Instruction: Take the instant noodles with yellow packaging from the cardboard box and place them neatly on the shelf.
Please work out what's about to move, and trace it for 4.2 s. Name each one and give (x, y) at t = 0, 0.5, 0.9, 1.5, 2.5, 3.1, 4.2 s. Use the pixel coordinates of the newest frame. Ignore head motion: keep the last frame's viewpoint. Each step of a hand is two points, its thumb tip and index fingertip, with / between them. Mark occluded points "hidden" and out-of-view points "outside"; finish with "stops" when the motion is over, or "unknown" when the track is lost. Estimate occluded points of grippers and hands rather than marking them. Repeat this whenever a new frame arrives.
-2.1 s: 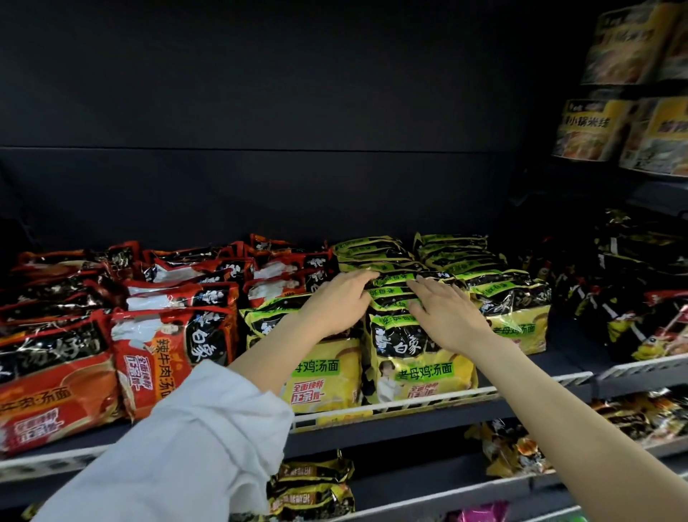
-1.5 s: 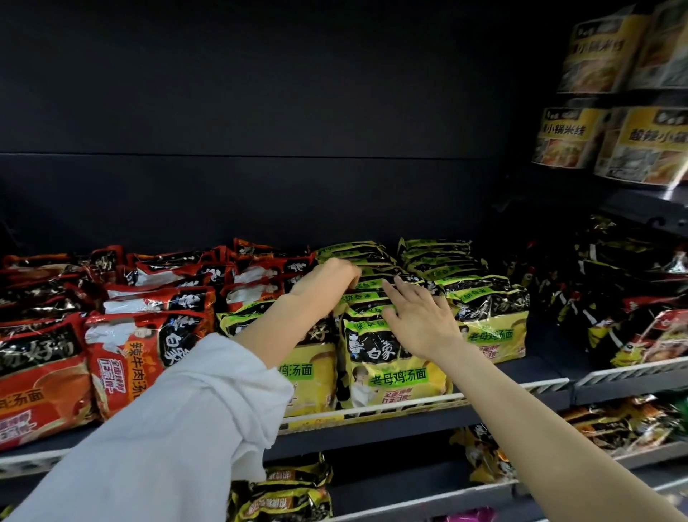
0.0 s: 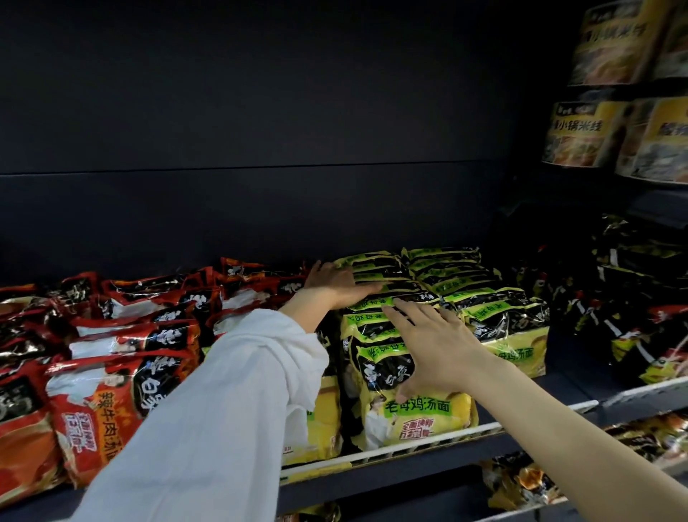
yellow-green instant noodle packet: (319, 409) (319, 409) (272, 422) (248, 412) (256, 395) (259, 395) (267, 394)
left hand: (381, 284)/(347, 265) (372, 291)/(354, 276) (273, 300)/(293, 300) (257, 394)/(258, 319) (274, 313)/(272, 290) (259, 276)/(254, 265) (256, 312)/(254, 294)
right hand: (389, 395)/(379, 295) (372, 395)/(383, 298) (328, 339)/(324, 293) (268, 408)/(270, 311) (274, 400)/(275, 306) stops

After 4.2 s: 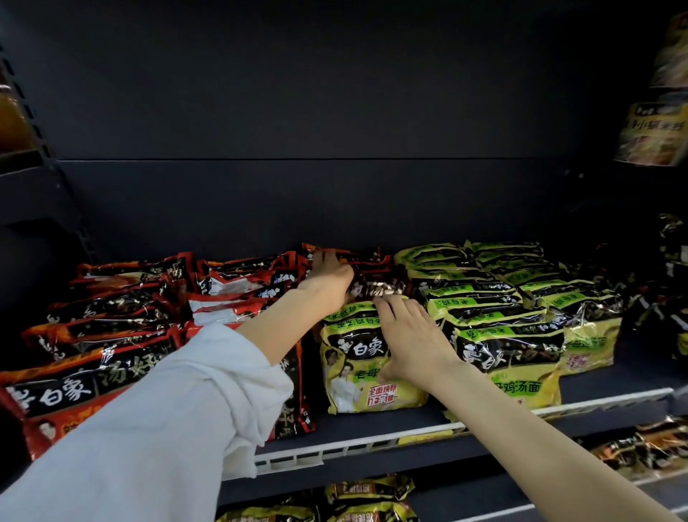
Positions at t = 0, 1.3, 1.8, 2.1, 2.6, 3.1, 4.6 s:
yellow-green instant noodle packet: (373, 365) (372, 354) (382, 353) stops
bunch of red instant noodle packets: (288, 393) (288, 393) (288, 393) (220, 389) (229, 381) (235, 369) (238, 378)
left hand: (343, 293)/(337, 278) (360, 274)/(351, 266) (254, 282)/(261, 280) (250, 304)/(256, 289) (262, 305)/(262, 287) (247, 276)/(254, 273) (272, 278)/(261, 265)
right hand: (372, 374)/(370, 289) (352, 360)/(362, 280) (259, 340)/(278, 287) (240, 382)/(263, 288) (247, 385)/(275, 308) (255, 367)/(268, 285) (253, 378)/(268, 296)

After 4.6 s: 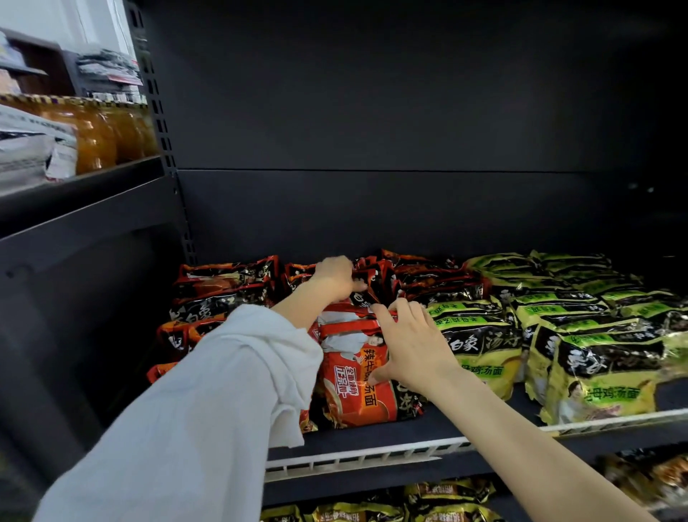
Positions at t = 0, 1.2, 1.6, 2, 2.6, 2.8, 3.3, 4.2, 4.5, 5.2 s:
bunch of red instant noodle packets: (365, 373) (364, 367) (358, 367) (360, 364) (356, 349) (359, 357) (355, 365) (353, 366) (352, 366) (359, 368)
left hand: (366, 282)/(348, 270) (329, 275)/(310, 251) (352, 282)/(342, 288) (347, 332)/(338, 298) (340, 344)/(331, 303) (341, 346)/(337, 289) (347, 339)/(321, 312) (341, 344)/(302, 322) (328, 288)/(321, 297) (321, 289)/(310, 261)
right hand: (363, 375)/(370, 298) (362, 370)/(361, 291) (359, 367)/(361, 289) (348, 355)/(399, 284) (341, 348)/(356, 294) (351, 341)/(340, 300) (349, 365)/(336, 297) (359, 380)/(348, 286) (347, 360)/(342, 285) (349, 276)/(360, 262)

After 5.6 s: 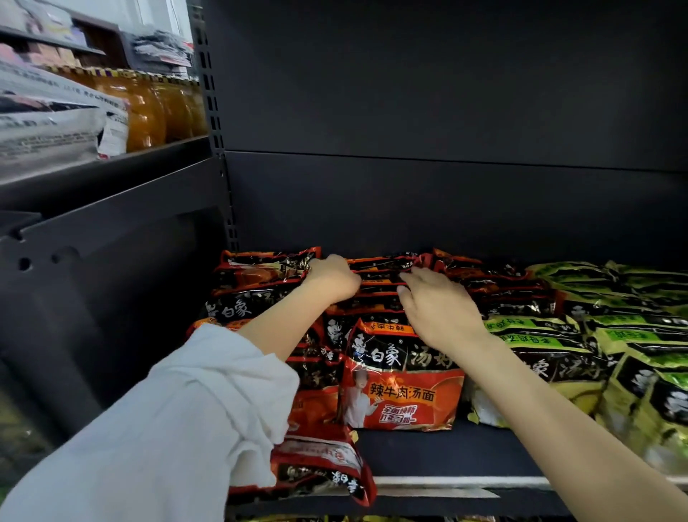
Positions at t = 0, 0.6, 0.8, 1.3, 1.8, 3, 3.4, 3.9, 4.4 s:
bunch of red instant noodle packets: (403, 379) (403, 381) (405, 382) (405, 378) (409, 375) (422, 375) stops
red instant noodle packet: (310, 465) (310, 465) (310, 465) (310, 465) (310, 465) (282, 411) (291, 405) stops
red instant noodle packet: hidden hidden hidden hidden hidden (275, 324) (285, 312) (281, 298) (281, 305)
left hand: (356, 276)/(338, 271) (378, 310)/(365, 295) (386, 289)/(361, 256) (389, 373)/(386, 289) (375, 285)/(371, 298) (254, 312)/(269, 292) (305, 338)/(291, 280) (260, 274)/(243, 267) (288, 295)/(272, 262)
right hand: (398, 283)/(401, 266) (383, 399)/(383, 292) (404, 390)/(412, 279) (427, 382)/(409, 288) (396, 367)/(393, 289) (259, 376)/(293, 330) (280, 405)/(305, 337) (278, 396)/(301, 316) (277, 398)/(298, 325)

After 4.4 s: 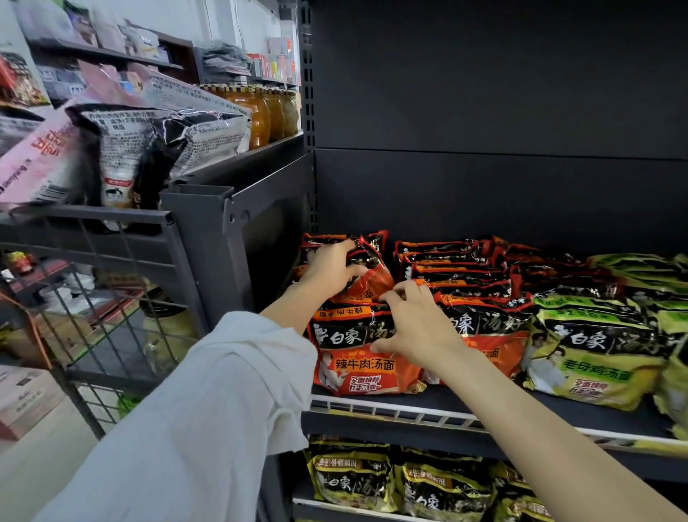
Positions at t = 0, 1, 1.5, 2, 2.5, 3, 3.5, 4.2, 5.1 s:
red instant noodle packet: (365, 353) (353, 347) (355, 352) (355, 353) (357, 352) (350, 331) (344, 330) (354, 335) (361, 337)
red instant noodle packet: (348, 252) (348, 252) (347, 256) (356, 254) (359, 264) (350, 255) hidden hidden hidden
left hand: (366, 267)/(351, 241) (340, 260)/(343, 272) (323, 253)/(305, 246) (337, 237)/(332, 232) (356, 251)/(364, 241) (340, 247)/(334, 252) (324, 253)/(313, 258) (339, 259)/(319, 234) (361, 262)/(354, 255)
right hand: (363, 343)/(377, 290) (350, 335)/(368, 247) (351, 340)/(360, 266) (351, 340)/(359, 266) (351, 339)/(359, 266) (347, 318)/(364, 252) (341, 319)/(369, 271) (352, 321)/(364, 256) (359, 320)/(397, 254)

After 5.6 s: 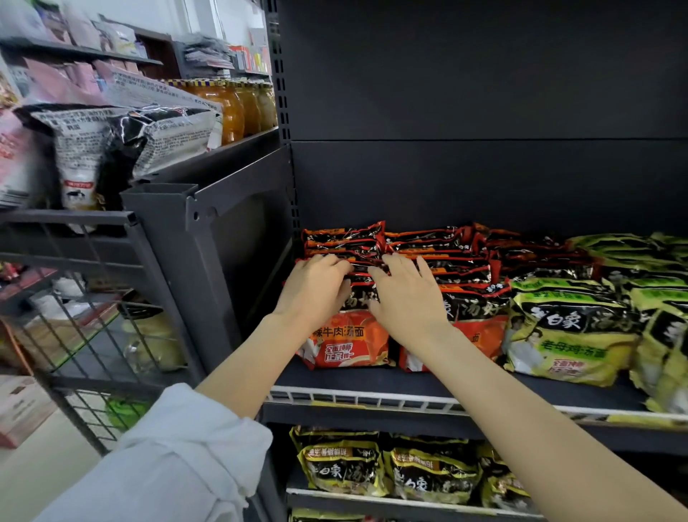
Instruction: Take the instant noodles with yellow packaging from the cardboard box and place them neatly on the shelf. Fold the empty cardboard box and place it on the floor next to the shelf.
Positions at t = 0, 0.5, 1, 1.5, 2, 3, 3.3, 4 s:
left hand: (349, 273)/(353, 260) (471, 355)/(467, 354) outside outside outside unknown
right hand: (368, 290)/(370, 257) (529, 364)/(506, 348) outside unknown

